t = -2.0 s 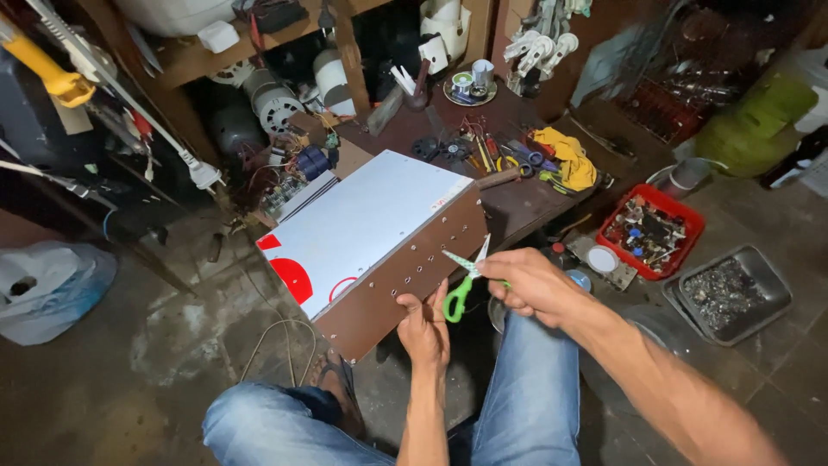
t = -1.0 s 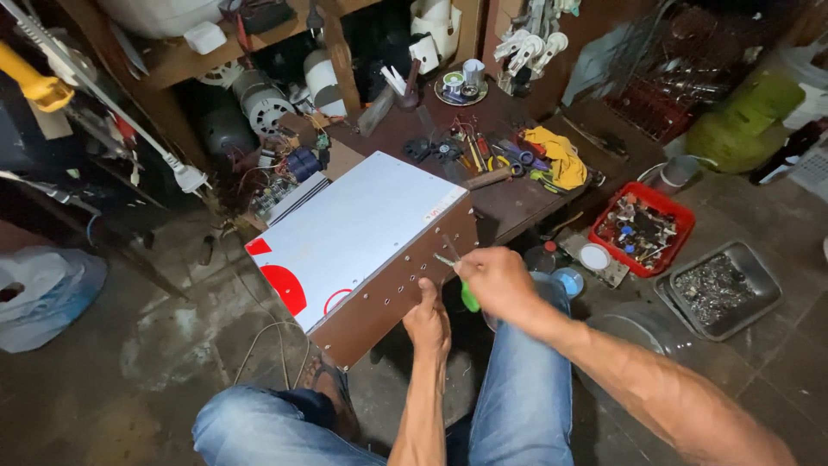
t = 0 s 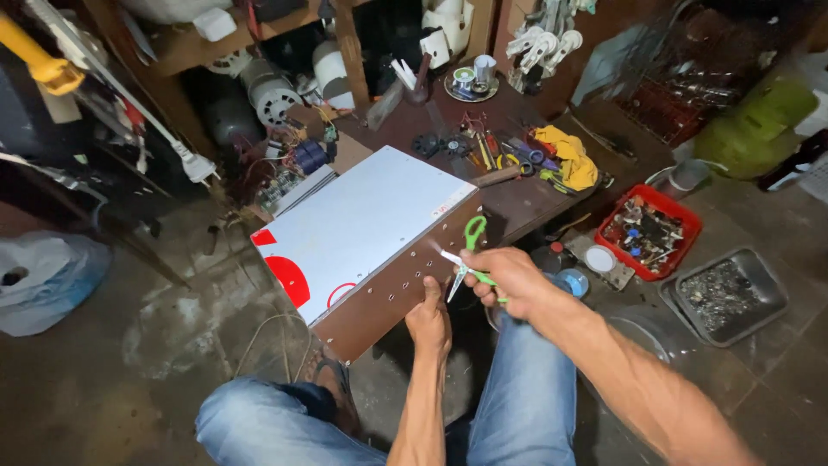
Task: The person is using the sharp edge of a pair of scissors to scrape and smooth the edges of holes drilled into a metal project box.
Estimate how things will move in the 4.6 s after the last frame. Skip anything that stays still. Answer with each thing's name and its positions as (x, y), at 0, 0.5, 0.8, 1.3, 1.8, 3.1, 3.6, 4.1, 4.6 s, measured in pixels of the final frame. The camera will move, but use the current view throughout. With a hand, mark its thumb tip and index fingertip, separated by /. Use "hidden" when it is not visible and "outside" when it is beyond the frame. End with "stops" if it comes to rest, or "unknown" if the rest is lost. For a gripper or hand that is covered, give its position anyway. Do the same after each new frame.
green-handled scissors: (468, 265) (466, 265) (461, 269) (460, 270) (469, 268) (487, 263) (488, 262) (484, 268) (475, 270)
left hand: (428, 260)/(444, 284) (430, 256)/(445, 293) (432, 269)/(437, 273) (432, 276)/(439, 287) (432, 272)/(440, 280) (430, 272)/(436, 261) (432, 274)/(438, 264) (437, 276)/(443, 270) (433, 273)/(437, 266)
right hand: (459, 257)/(464, 272) (474, 288)/(469, 264) (460, 269)/(471, 279) (474, 271)/(467, 260) (466, 249)/(471, 271) (492, 267)/(493, 262) (494, 265)/(491, 257) (478, 259)/(483, 271) (484, 277)/(481, 267)

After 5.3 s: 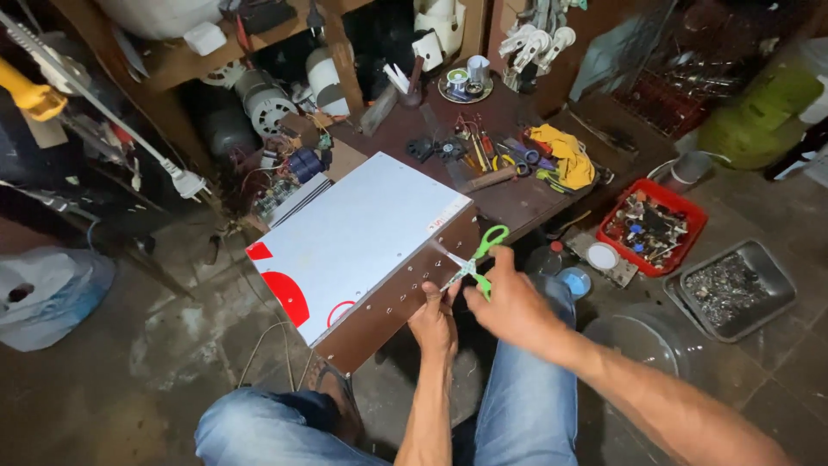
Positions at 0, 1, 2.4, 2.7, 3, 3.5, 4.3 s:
green-handled scissors: (474, 267) (469, 270) (469, 270) (467, 272) (469, 273) (481, 284) (475, 266)
left hand: (426, 277)/(420, 267) (427, 277)/(432, 272) (432, 285)/(429, 276) (431, 286)/(429, 278) (431, 284)/(433, 277) (422, 275)/(431, 272) (437, 271)/(428, 268)
right hand: (468, 287)/(488, 260) (461, 284)/(478, 255) (462, 258)/(461, 278) (453, 286)/(478, 265) (457, 284)/(469, 288) (490, 270)/(490, 289) (487, 261)/(486, 264)

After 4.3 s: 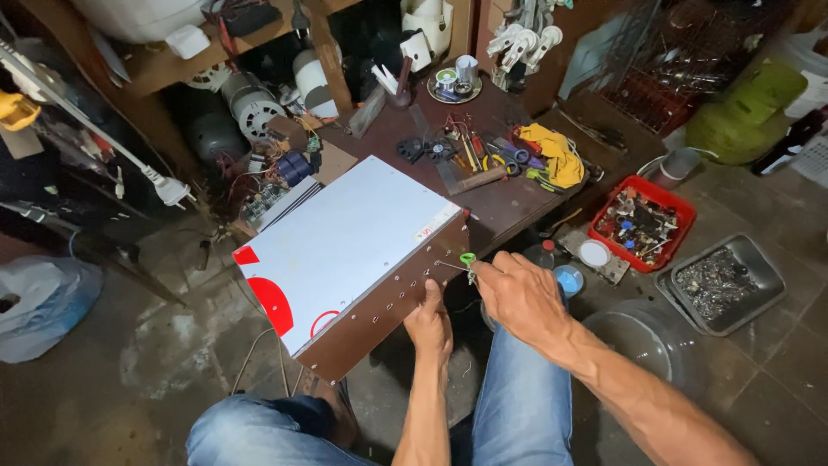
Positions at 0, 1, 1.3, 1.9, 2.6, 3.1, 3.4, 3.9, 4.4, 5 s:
green-handled scissors: (468, 269) (468, 267) (474, 265) (462, 274) (478, 259) (473, 262) (467, 266) (467, 270) (472, 255) (465, 249)
left hand: (431, 274)/(422, 271) (432, 274)/(413, 263) (432, 274)/(414, 264) (428, 273)/(428, 272) (431, 276)/(410, 260) (430, 273)/(412, 259) (429, 268)/(416, 255) (430, 274)/(415, 257) (429, 274)/(414, 256) (429, 267)/(412, 250)
right hand: (480, 264)/(480, 267) (473, 258)/(488, 276) (484, 272)/(502, 286) (465, 276)/(473, 290) (485, 267)/(492, 276) (475, 275)/(479, 276) (471, 260)/(480, 269) (477, 274)/(473, 262) (464, 254)/(471, 267) (468, 262)/(465, 247)

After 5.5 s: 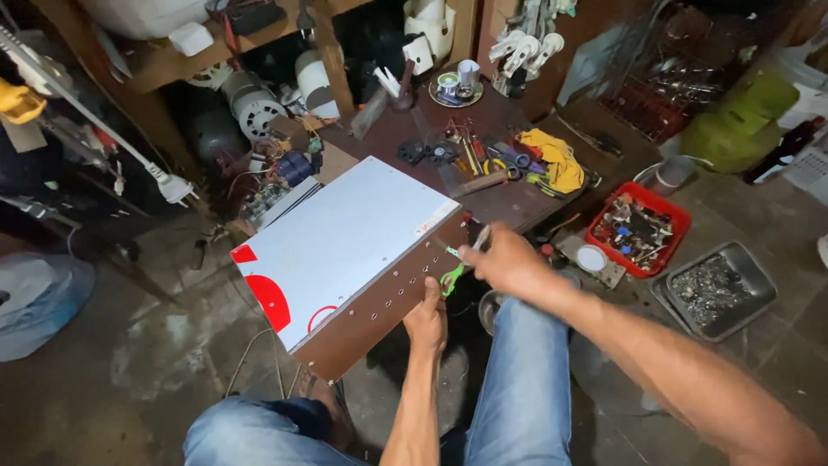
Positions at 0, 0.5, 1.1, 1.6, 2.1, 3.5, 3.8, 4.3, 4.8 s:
white and brown project box: (354, 268) (355, 271) (358, 263) (356, 267) (355, 263) (334, 245) (337, 253) stops
green-handled scissors: (464, 263) (463, 264) (469, 252) (463, 268) (503, 281) (529, 179) (508, 158) (436, 186) (429, 191)
left hand: (432, 285)/(419, 273) (400, 290)/(417, 263) (392, 290)/(409, 255) (393, 294)/(410, 258) (383, 284)/(397, 248) (406, 233)/(383, 218) (410, 240)/(398, 228) (411, 242)/(403, 230) (410, 245)/(407, 233)
right hand: (465, 256)/(480, 254) (474, 254)/(475, 246) (461, 258)/(471, 266) (462, 261)/(477, 276) (503, 271)/(506, 286) (524, 184)/(527, 190) (511, 177)/(501, 158) (458, 184)/(440, 170) (453, 191)/(446, 178)

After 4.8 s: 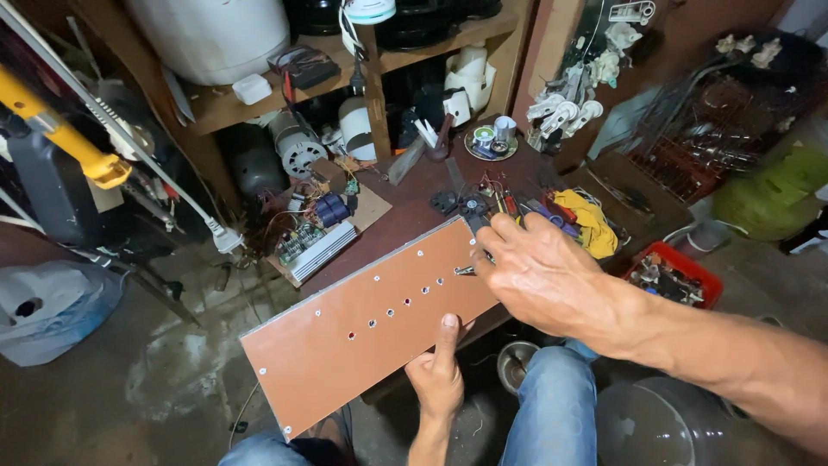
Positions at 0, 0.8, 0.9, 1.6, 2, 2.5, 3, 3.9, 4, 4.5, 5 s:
white and brown project box: (373, 324) (373, 326) (373, 324) (374, 317) (383, 323) (366, 314) (375, 315) (380, 307) (385, 308) (368, 303) (367, 302)
green-handled scissors: (474, 268) (466, 269) (465, 269) (446, 295) (447, 277) (449, 254) (410, 313) (395, 303) (394, 302) (495, 222) (545, 271)
left hand: (450, 319)/(446, 303) (451, 319)/(448, 301) (451, 319)/(449, 302) (450, 314)/(443, 299) (457, 335)/(454, 325) (442, 306)/(439, 288) (453, 329)/(435, 367) (452, 329)/(440, 359) (450, 326)/(443, 351) (440, 297)/(432, 280) (428, 284)/(433, 325)
right hand: (499, 272)/(492, 257) (486, 268)/(491, 273) (495, 260)/(499, 271) (458, 311)/(450, 289) (417, 330)/(420, 324) (459, 263)/(479, 253) (426, 314)/(412, 299) (398, 321)/(396, 327) (376, 329)/(393, 331) (493, 234)/(494, 218) (543, 276)/(536, 269)

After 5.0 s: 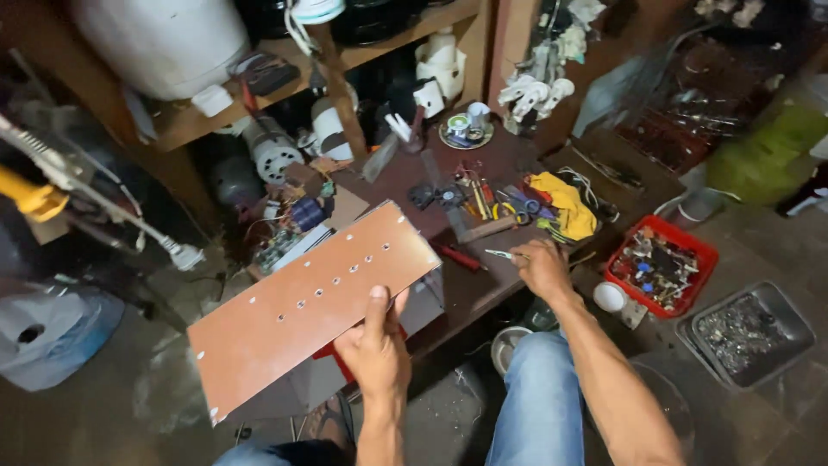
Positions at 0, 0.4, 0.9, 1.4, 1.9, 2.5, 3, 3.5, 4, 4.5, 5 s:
white and brown project box: (318, 315) (317, 318) (318, 321) (321, 320) (321, 322) (332, 341) (339, 354) (340, 354) (336, 350) (340, 365) (368, 376)
yellow utility knife: (481, 201) (481, 201) (481, 201) (467, 190) (494, 198) (466, 259) (445, 265) (443, 267) (449, 276) (461, 321) (477, 385)
left hand: (376, 290)/(384, 330) (376, 294)/(341, 278) (410, 326)/(402, 351) (355, 375)/(410, 348) (351, 304)/(327, 282) (389, 338)/(382, 318) (398, 353)/(389, 329) (399, 354)/(389, 332) (394, 349)/(382, 324) (405, 364)/(380, 340) (439, 397)/(448, 380)
right hand: (517, 261)/(509, 255) (502, 246)/(498, 239) (482, 208)/(479, 204) (471, 208)/(475, 206) (501, 209)/(493, 207) (470, 268)/(458, 255) (446, 268)/(435, 258) (448, 263)/(436, 262) (458, 284)/(441, 267) (464, 331)/(459, 310) (466, 362)/(464, 375)

